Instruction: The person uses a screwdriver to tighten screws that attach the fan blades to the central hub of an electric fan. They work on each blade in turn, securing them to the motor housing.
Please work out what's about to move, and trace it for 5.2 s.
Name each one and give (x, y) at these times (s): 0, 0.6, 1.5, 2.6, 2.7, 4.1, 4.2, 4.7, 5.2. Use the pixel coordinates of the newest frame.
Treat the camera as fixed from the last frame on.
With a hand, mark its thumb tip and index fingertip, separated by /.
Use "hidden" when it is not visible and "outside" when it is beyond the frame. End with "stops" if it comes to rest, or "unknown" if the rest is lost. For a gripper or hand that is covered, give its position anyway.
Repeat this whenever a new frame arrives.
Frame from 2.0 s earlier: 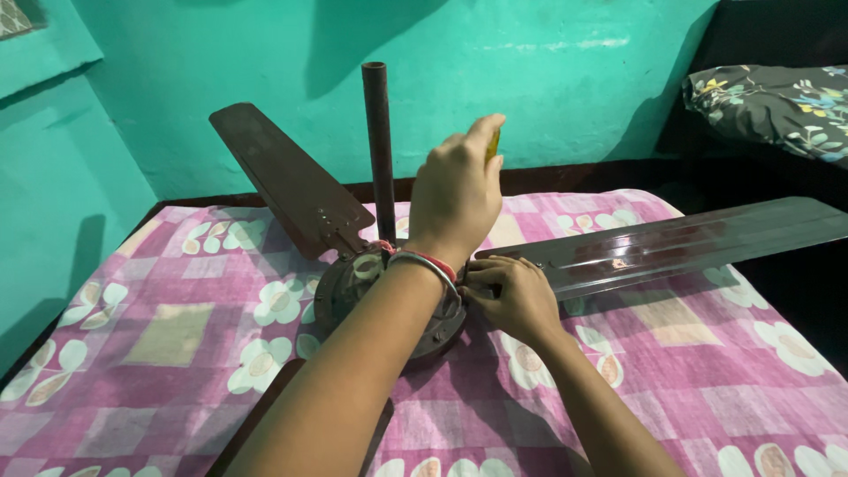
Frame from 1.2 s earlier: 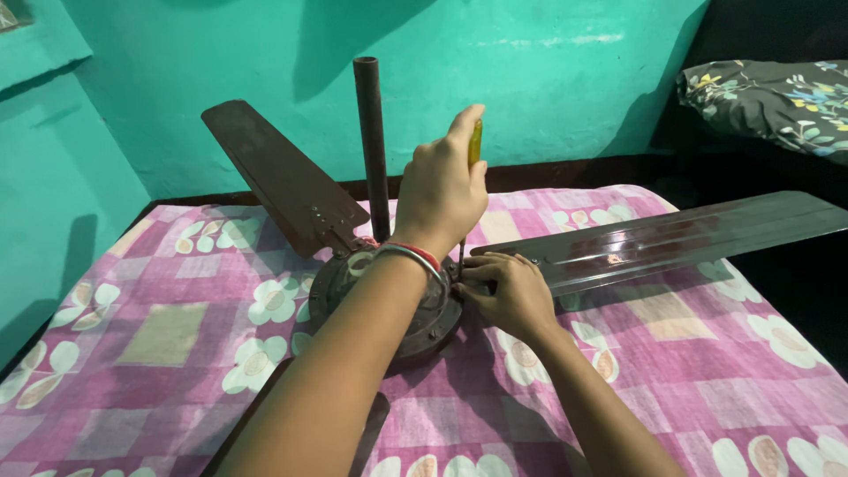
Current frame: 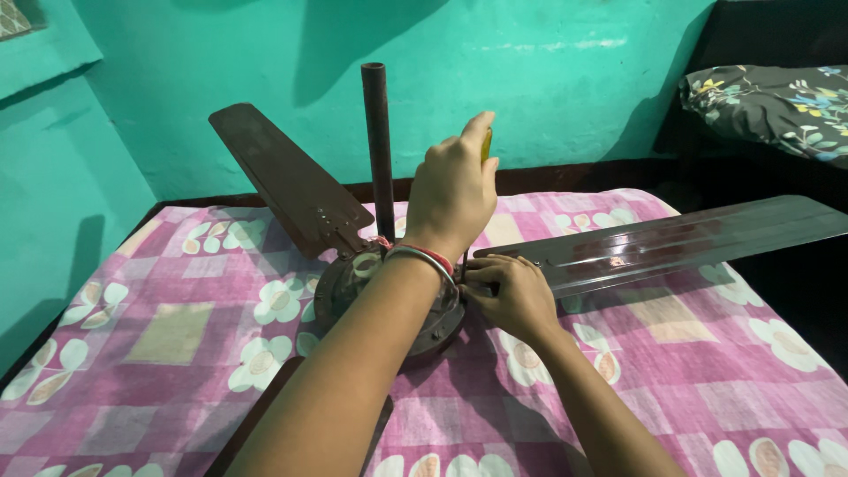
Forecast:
brown three-blade ceiling fan: (387, 293) (387, 294) (387, 294) (389, 294) (388, 293) (386, 292) (388, 288) (391, 285) (409, 294)
yellow-handled screwdriver: (482, 164) (481, 175) (476, 180) (476, 181) (472, 181) (476, 192) (484, 196) (462, 206) (393, 238)
left hand: (498, 158)/(489, 111) (500, 167)/(493, 111) (494, 173)/(490, 112) (490, 181)/(486, 109) (489, 181)/(484, 108) (486, 195)/(479, 114) (492, 195)/(490, 112) (480, 204)/(463, 118) (413, 233)/(371, 152)
right hand: (462, 290)/(463, 274) (462, 291)/(463, 279) (461, 291)/(464, 279) (499, 310)/(464, 275) (500, 312)/(464, 276) (476, 309)/(467, 293) (466, 323)/(471, 307) (466, 331)/(463, 314) (436, 350)/(428, 313)

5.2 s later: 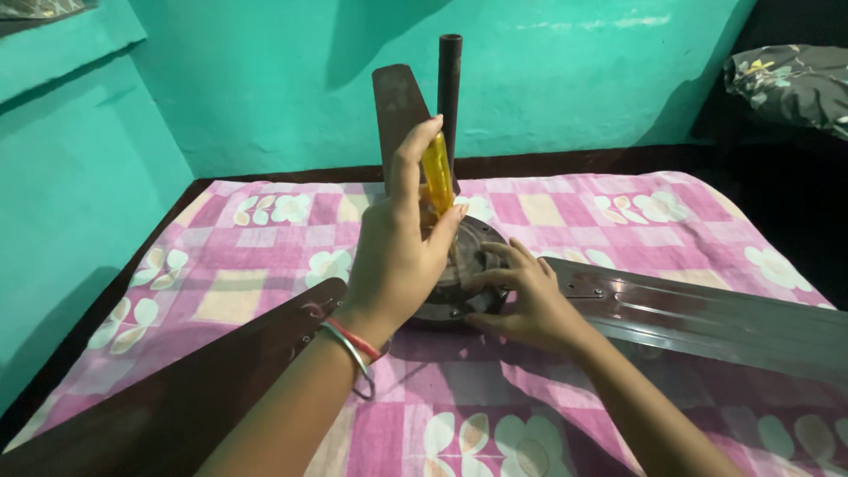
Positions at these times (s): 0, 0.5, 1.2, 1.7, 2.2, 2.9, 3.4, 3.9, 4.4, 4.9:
yellow-handled screwdriver: (444, 207) (449, 215) (448, 217) (458, 221) (468, 216) (354, 205) (359, 205) (378, 206) (365, 214) (506, 413)
left hand: (461, 204)/(428, 122) (463, 220)/(445, 130) (463, 224)/(450, 132) (480, 220)/(463, 139) (483, 211)/(477, 130) (372, 203)/(323, 120) (378, 206)/(339, 123) (395, 208)/(369, 120) (380, 212)/(332, 141) (511, 429)/(522, 382)
right hand: (473, 321)/(466, 286) (461, 325)/(460, 308) (462, 328)/(454, 308) (458, 330)/(453, 307) (455, 324)/(458, 308) (404, 312)/(400, 288) (406, 311)/(399, 293) (393, 311)/(398, 292) (397, 308)/(396, 292) (538, 326)/(556, 265)

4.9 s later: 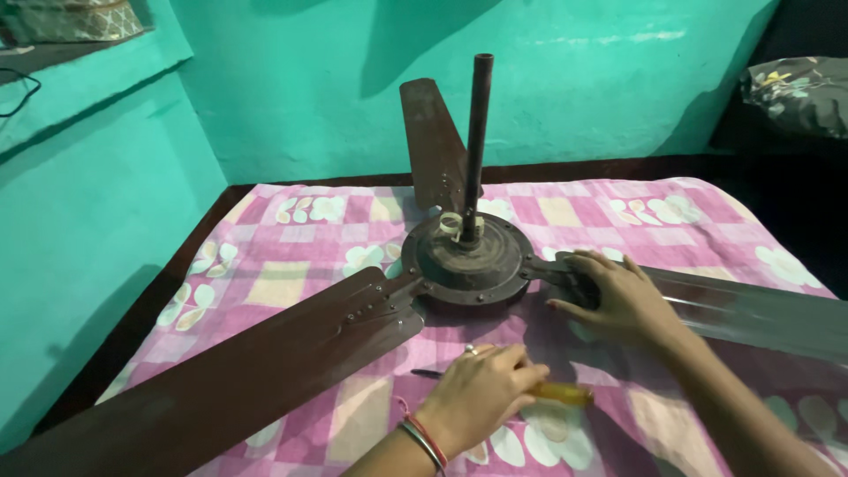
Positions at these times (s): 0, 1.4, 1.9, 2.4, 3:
yellow-handled screwdriver: (527, 388) (503, 400) stops
left hand: (533, 401)/(542, 360) (436, 193)/(443, 272) (425, 222)/(438, 252) (431, 214)/(441, 250) (428, 219)/(434, 240)
right hand: (554, 315)/(569, 261) (513, 189)/(532, 257) (507, 216)/(520, 275) (509, 218)/(525, 274) (504, 222)/(519, 277)

